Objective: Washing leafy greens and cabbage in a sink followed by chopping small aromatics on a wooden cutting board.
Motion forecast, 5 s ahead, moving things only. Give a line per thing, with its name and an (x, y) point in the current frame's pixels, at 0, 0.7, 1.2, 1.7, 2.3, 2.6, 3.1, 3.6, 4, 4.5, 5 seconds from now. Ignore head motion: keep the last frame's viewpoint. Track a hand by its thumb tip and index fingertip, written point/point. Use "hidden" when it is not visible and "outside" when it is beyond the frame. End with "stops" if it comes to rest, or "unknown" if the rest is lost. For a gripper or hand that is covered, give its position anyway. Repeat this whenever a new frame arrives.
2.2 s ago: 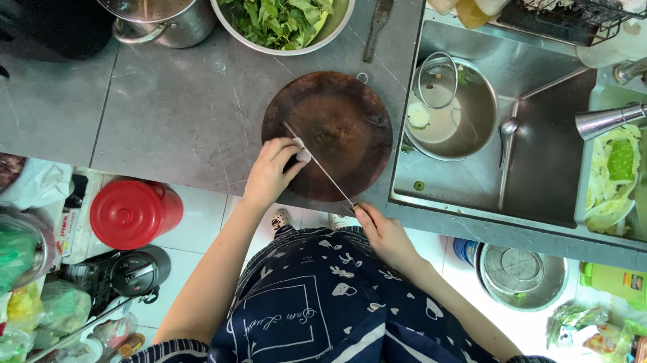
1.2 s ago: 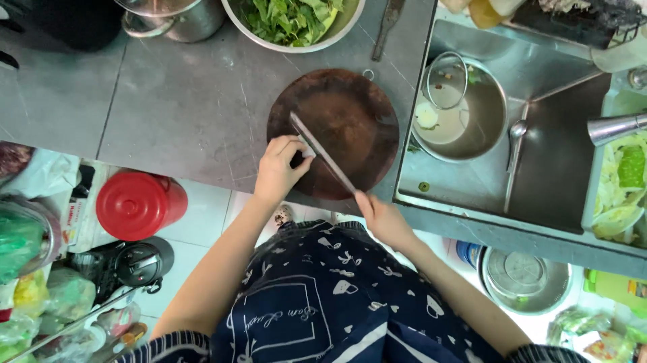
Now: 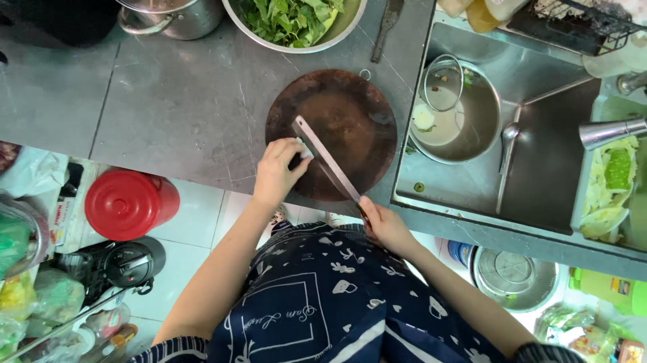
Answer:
cleaver with wooden handle: (339, 176) (316, 159) (336, 174) (326, 174) (335, 165) (326, 173) (319, 165) (350, 149) (336, 157) (335, 157) (331, 161)
peeled shallot: (304, 150) (307, 147) (300, 149) (306, 148) (309, 152) (312, 152) (310, 151) (314, 149) (321, 145) stops
left hand: (307, 159)/(301, 151) (306, 161)/(302, 152) (304, 156)/(299, 148) (302, 162)/(300, 153) (300, 161)/(297, 152) (296, 159)/(296, 153) (294, 161)/(293, 158) (326, 169)/(326, 155) (302, 128)/(298, 114) (306, 120)/(308, 93) (308, 120)/(309, 90)
right hand: (363, 200)/(363, 217) (339, 190)/(347, 197) (360, 198)/(363, 221) (350, 202)/(362, 205) (361, 187)/(367, 211) (353, 202)/(364, 208) (343, 191)/(350, 203) (375, 175)/(380, 202) (354, 180)/(359, 201) (350, 184)/(364, 189) (341, 191)/(356, 194)

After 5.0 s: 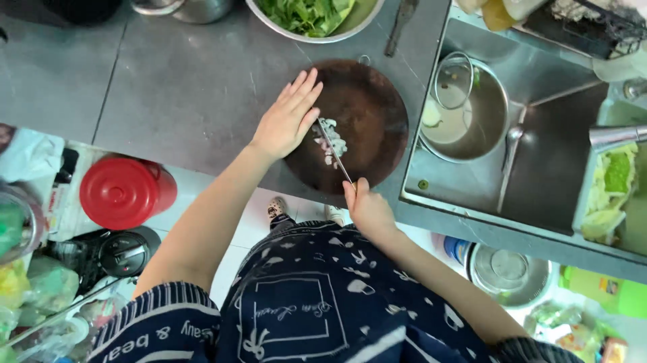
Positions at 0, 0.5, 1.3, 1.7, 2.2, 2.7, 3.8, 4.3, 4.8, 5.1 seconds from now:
cleaver with wooden handle: (336, 154) (334, 148) (336, 145) (335, 141) (344, 133) (337, 139) (343, 136) (345, 130) (335, 135) (335, 126)
left hand: (315, 111)/(318, 80) (314, 110)/(313, 77) (311, 106)/(307, 73) (312, 105)/(307, 71) (312, 107)/(306, 73) (311, 106)/(306, 73) (312, 103)/(307, 71) (312, 101)/(305, 70) (309, 101)/(305, 69) (303, 88)/(298, 59)
right hand: (344, 185)/(359, 189) (350, 173)/(361, 183) (350, 166)/(365, 172) (352, 164)/(364, 174) (362, 157)/(376, 161) (352, 163)/(366, 169) (358, 156)/(373, 160) (364, 148)/(376, 153) (351, 159)/(367, 167) (357, 155)/(364, 164)

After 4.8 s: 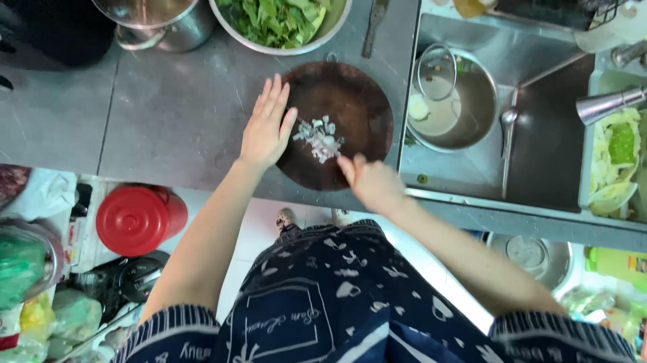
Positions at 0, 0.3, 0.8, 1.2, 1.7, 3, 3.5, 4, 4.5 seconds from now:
cleaver with wooden handle: (326, 143) (324, 135) (338, 145) (341, 158) (344, 162) (368, 176) (400, 186) (363, 194) (338, 189)
peeled shallot: (319, 138) (319, 138) (319, 138) (319, 138) (319, 138) (319, 138) (319, 138) (305, 164) hidden
left hand: (295, 114)/(288, 85) (287, 103)/(279, 76) (299, 140)/(295, 131) (305, 176)/(336, 152) (313, 183)/(331, 149) (318, 188)/(346, 159) (292, 160)/(303, 134) (301, 155)/(310, 134) (325, 138)/(303, 115)
right hand: (343, 165)/(361, 171) (348, 160)/(358, 168) (360, 173)/(371, 182) (364, 171)/(360, 202) (367, 200)/(372, 176) (396, 215)/(393, 188) (431, 228)/(429, 206) (386, 223)/(374, 232) (352, 213)/(339, 216)

